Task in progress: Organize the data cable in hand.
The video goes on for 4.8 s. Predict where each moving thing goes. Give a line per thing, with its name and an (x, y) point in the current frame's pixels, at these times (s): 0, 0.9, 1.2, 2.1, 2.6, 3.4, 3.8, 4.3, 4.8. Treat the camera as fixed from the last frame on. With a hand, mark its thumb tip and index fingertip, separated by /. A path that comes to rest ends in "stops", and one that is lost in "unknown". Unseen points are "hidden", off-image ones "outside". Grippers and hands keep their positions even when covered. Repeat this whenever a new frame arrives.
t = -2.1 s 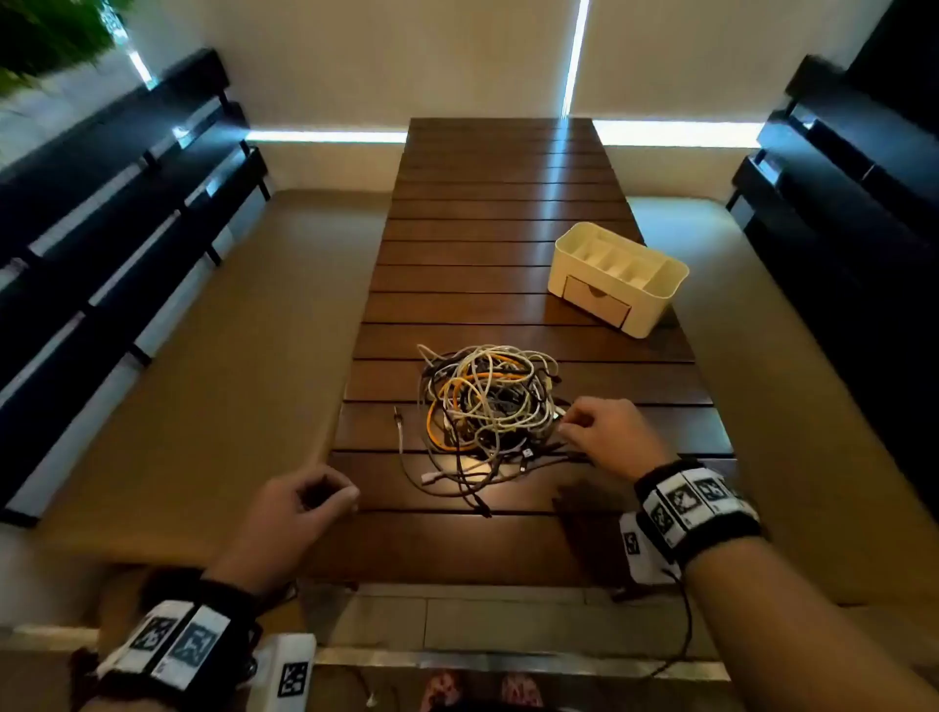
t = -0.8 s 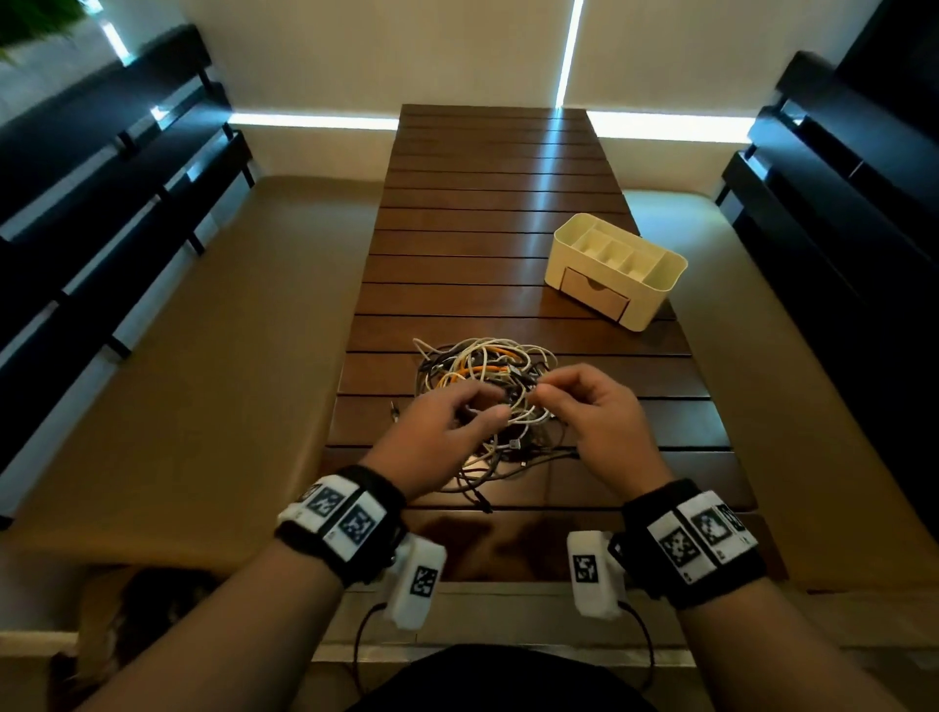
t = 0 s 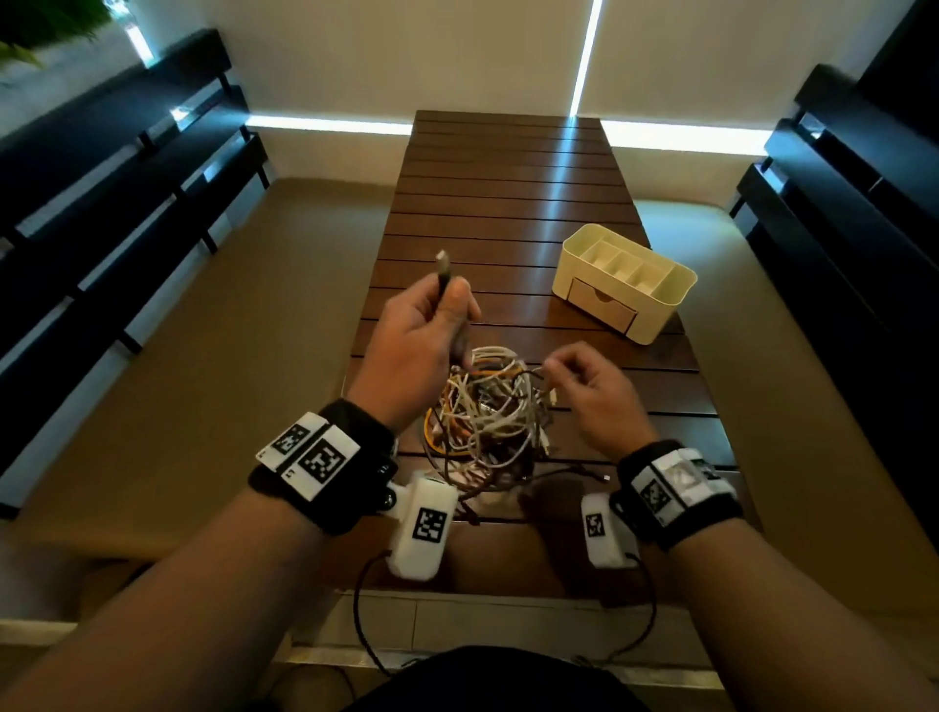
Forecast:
tangled bundle of cables: (491, 414) (540, 381) (515, 432) (525, 410) (526, 432) (530, 432) (523, 446) (537, 432) (510, 441)
dark USB cable: (455, 338) (477, 344) (468, 340) (442, 341) (506, 338) (451, 385) (494, 313) (446, 298) (481, 304)
left hand: (464, 282)/(476, 316) (450, 353)/(459, 382) (484, 337)/(500, 334) (392, 314)/(411, 342) (520, 342)/(527, 363) (421, 312)/(437, 318) (474, 283)/(484, 321) (414, 303)/(423, 318) (460, 268)/(468, 307)
right hand: (547, 364)/(542, 374) (595, 297)/(595, 309) (527, 378)/(524, 380) (558, 342)/(552, 353) (517, 346)/(516, 341) (528, 327)/(513, 338) (520, 357)/(506, 370) (542, 301)/(539, 310) (514, 370)/(501, 383)

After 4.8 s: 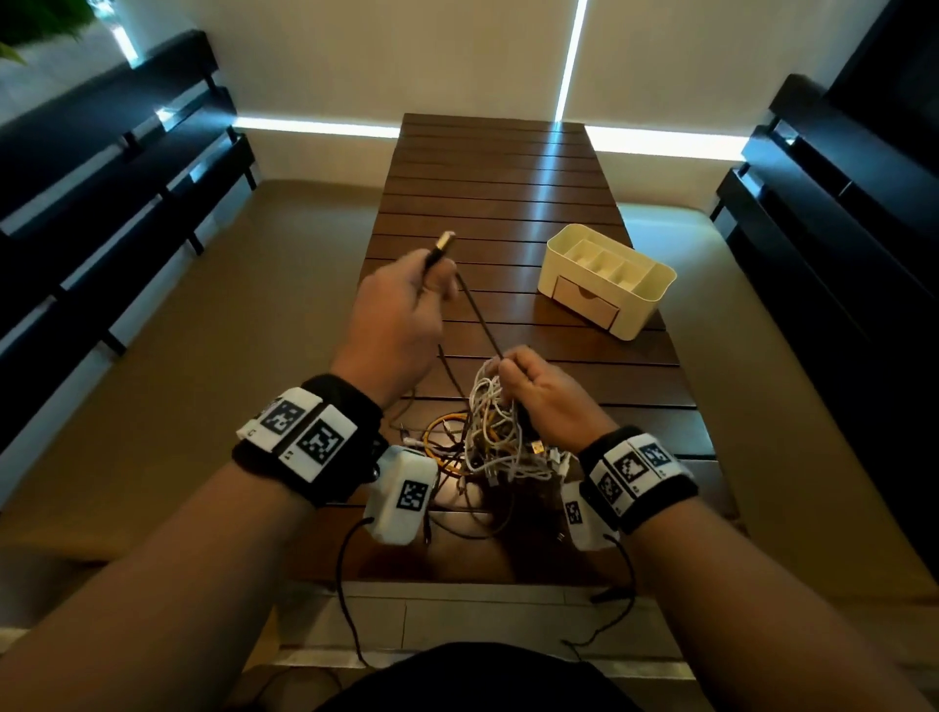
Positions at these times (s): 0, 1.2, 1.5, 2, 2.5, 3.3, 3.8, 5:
tangled bundle of cables: (496, 429) (522, 399) (501, 437) (521, 422) (491, 435) (520, 419) (511, 436) (511, 436)
dark USB cable: (467, 294) (473, 330) (482, 298) (462, 328) (472, 362) (463, 325) (460, 330) (419, 463)
left hand: (446, 258)/(453, 295) (439, 351)/(444, 387) (471, 336)/(480, 333) (466, 339)/(458, 365) (475, 367)/(478, 365) (449, 310)/(450, 335) (469, 332)/(468, 358) (410, 332)/(437, 345)
right hand: (499, 359)/(487, 373) (546, 292)/(540, 303) (494, 359)/(492, 364) (534, 373)/(528, 371) (484, 375)/(472, 367) (555, 360)/(554, 364) (485, 353)/(474, 332) (442, 514)/(445, 521)

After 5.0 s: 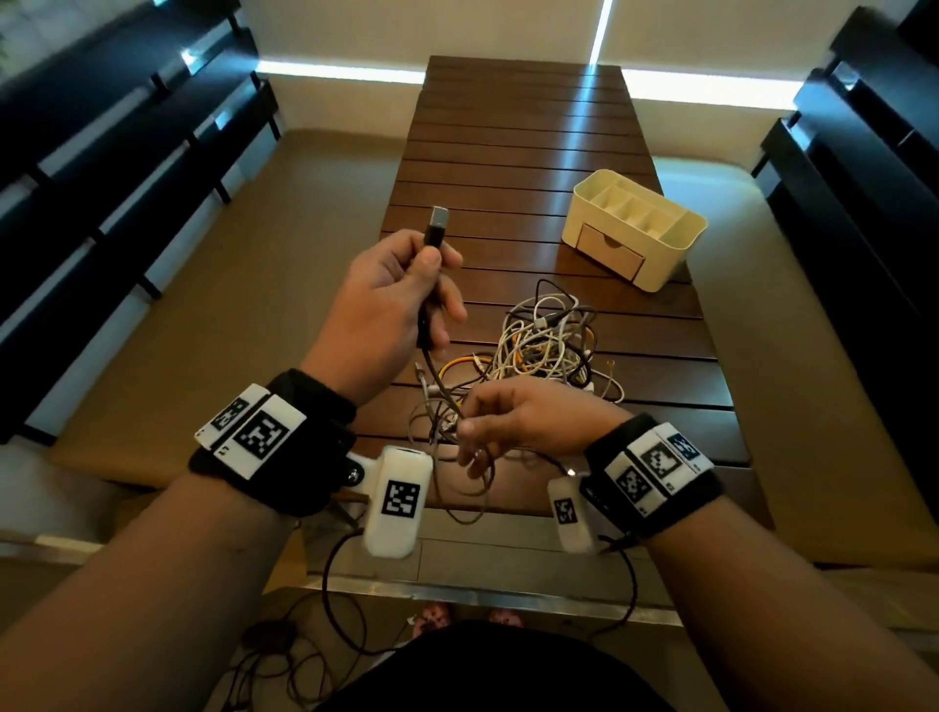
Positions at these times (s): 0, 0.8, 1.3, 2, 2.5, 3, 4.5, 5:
tangled bundle of cables: (540, 345) (540, 345) (540, 345) (540, 345) (526, 348) (535, 365) (541, 375) (541, 375)
dark USB cable: (437, 379) (412, 361) (400, 437) (367, 450) (382, 439) (412, 433) (452, 442) (426, 374)
orange USB cable: (455, 364) (455, 364) (455, 364) (455, 364) (455, 364) (525, 340) (497, 350) (480, 338)
left hand: (432, 248)/(458, 262) (413, 295)/(435, 302) (411, 353)/(433, 356) (369, 348)/(390, 352) (405, 346)/(416, 340) (445, 331)/(461, 336) (493, 293)/(520, 313) (448, 219)/(446, 249)
right hand: (458, 431)/(461, 439) (533, 420)/(534, 431) (536, 458)/(541, 455) (510, 408)/(529, 392) (542, 373)/(541, 368) (594, 277)/(586, 291) (515, 303)/(509, 289) (530, 360)/(523, 377)

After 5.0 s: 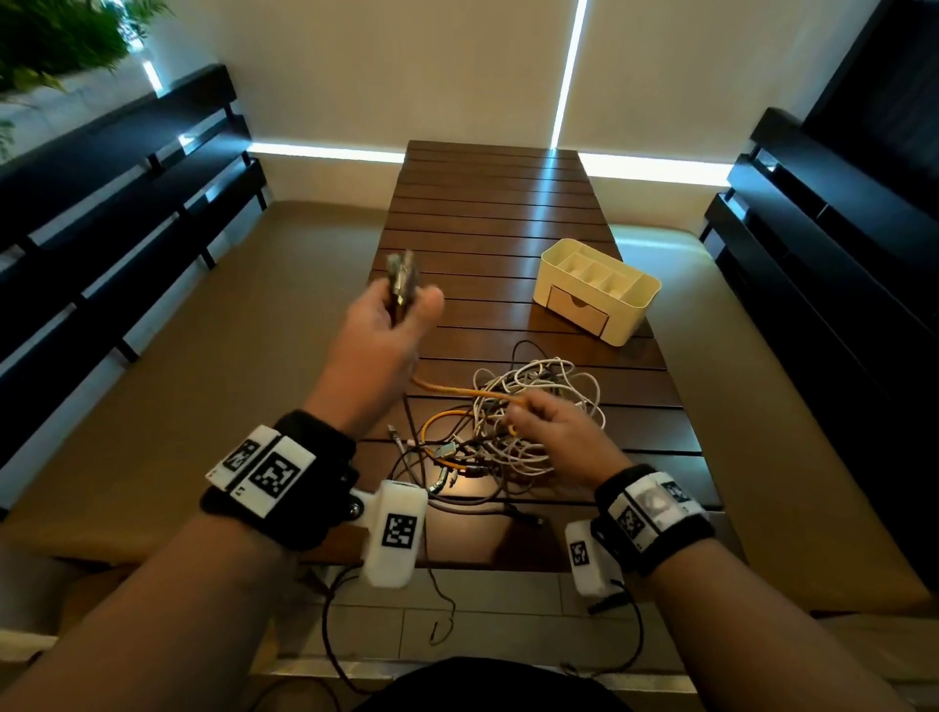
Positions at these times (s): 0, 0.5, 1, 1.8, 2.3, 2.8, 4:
dark USB cable: (412, 426) (428, 467) (414, 374) (470, 359) (385, 374) (421, 325) (407, 334)
orange USB cable: (462, 391) (502, 375) (480, 352) (493, 360) (459, 279) (494, 324) (467, 330)
left hand: (431, 288)/(430, 312) (503, 373)/(500, 393) (438, 375)/(433, 400) (486, 367)/(494, 382) (403, 251)/(416, 278) (437, 325)/(453, 321) (428, 334)/(436, 343)
right hand: (509, 411)/(503, 427) (510, 352)/(499, 372) (535, 345)/(536, 365) (494, 352)/(498, 355) (525, 340)/(528, 364) (504, 338)/(498, 342) (525, 346)/(511, 342)

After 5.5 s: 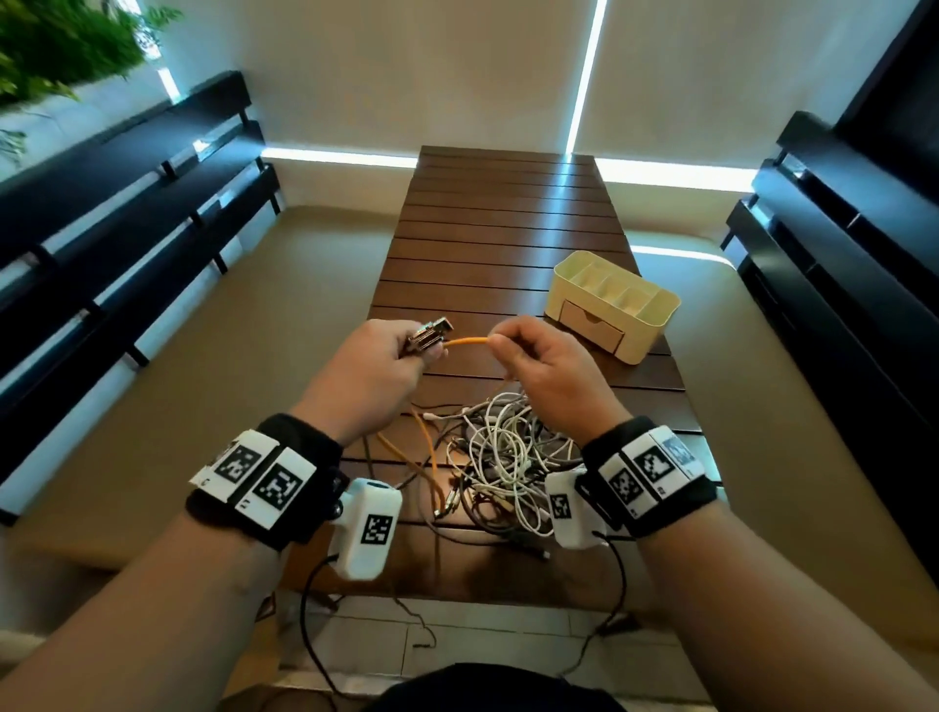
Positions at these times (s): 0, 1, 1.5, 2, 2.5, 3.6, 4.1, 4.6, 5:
tangled bundle of cables: (506, 458) (506, 458) (506, 458) (506, 458) (506, 458) (513, 453) (495, 479) stops
dark USB cable: (367, 455) (354, 420) (396, 499) (408, 561) (420, 550) (420, 515) (428, 518) (435, 523) (437, 532)
orange USB cable: (464, 342) (417, 561) (408, 542) (423, 560) (461, 545) (439, 519) (443, 518) (450, 520) (456, 518)
white USB cable: hidden hidden hidden hidden (589, 483) (570, 407) (505, 411) (487, 401) (492, 396)
left hand: (441, 341)/(442, 364) (388, 427)/(394, 433) (397, 423)/(441, 416) (399, 431)/(429, 442) (421, 419)/(447, 428) (420, 396)/(444, 403) (436, 399)/(466, 404) (473, 407)/(496, 399) (490, 397)/(510, 388)
right hand: (492, 340)/(488, 349) (482, 585)/(474, 575) (382, 580)/(380, 602) (543, 491)/(543, 507) (606, 455)/(596, 473) (569, 364)/(583, 378) (512, 401)/(513, 379) (488, 399)/(490, 379) (495, 396)/(495, 382)

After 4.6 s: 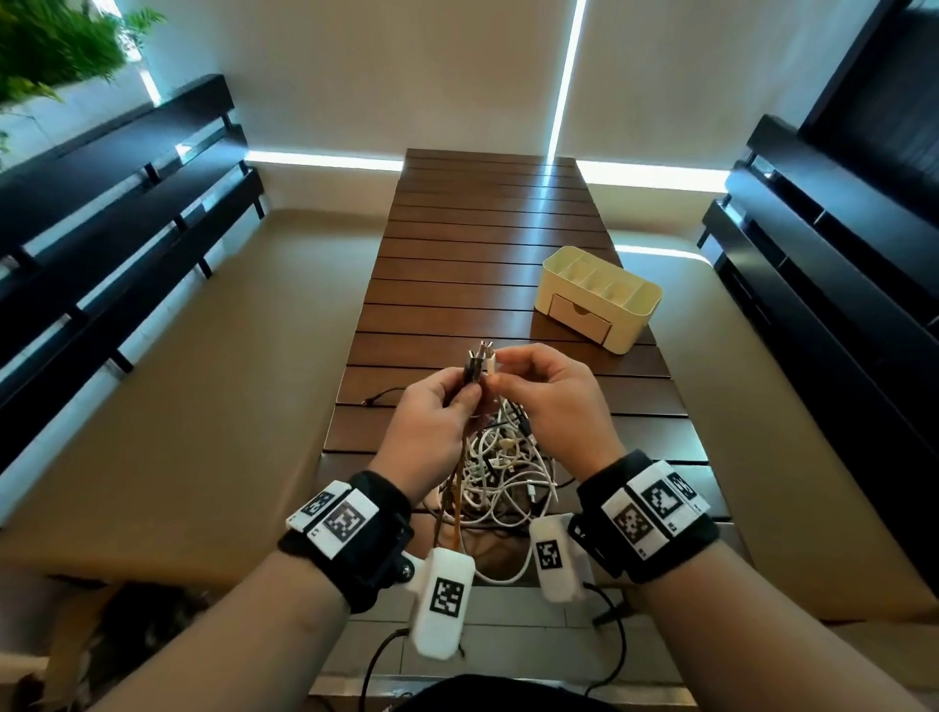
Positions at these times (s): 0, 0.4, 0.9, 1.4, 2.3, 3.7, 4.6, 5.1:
dark USB cable: (443, 499) (446, 508) (474, 347) (451, 377) (429, 420) (394, 435) (451, 349) (367, 334)
orange USB cable: (458, 496) (463, 494) (464, 474) (462, 411) (441, 423) (402, 435) (456, 349) (357, 448)
white USB cable: (490, 382) (494, 376) (500, 376) (483, 369) (476, 332) (457, 317) (475, 359) (446, 326)
left hand: (476, 388)/(499, 379) (492, 378)/(512, 369) (486, 355)/(504, 361) (454, 294)/(476, 304) (446, 304)/(455, 314) (424, 296)/(433, 325) (465, 364)/(456, 388) (393, 339)/(401, 362)
right hand: (490, 380)/(493, 359) (497, 376)/(497, 362) (505, 385)/(515, 362) (544, 386)/(547, 392) (493, 300)/(497, 309) (485, 353)/(484, 374) (478, 347)/(480, 355) (501, 350)/(498, 370)

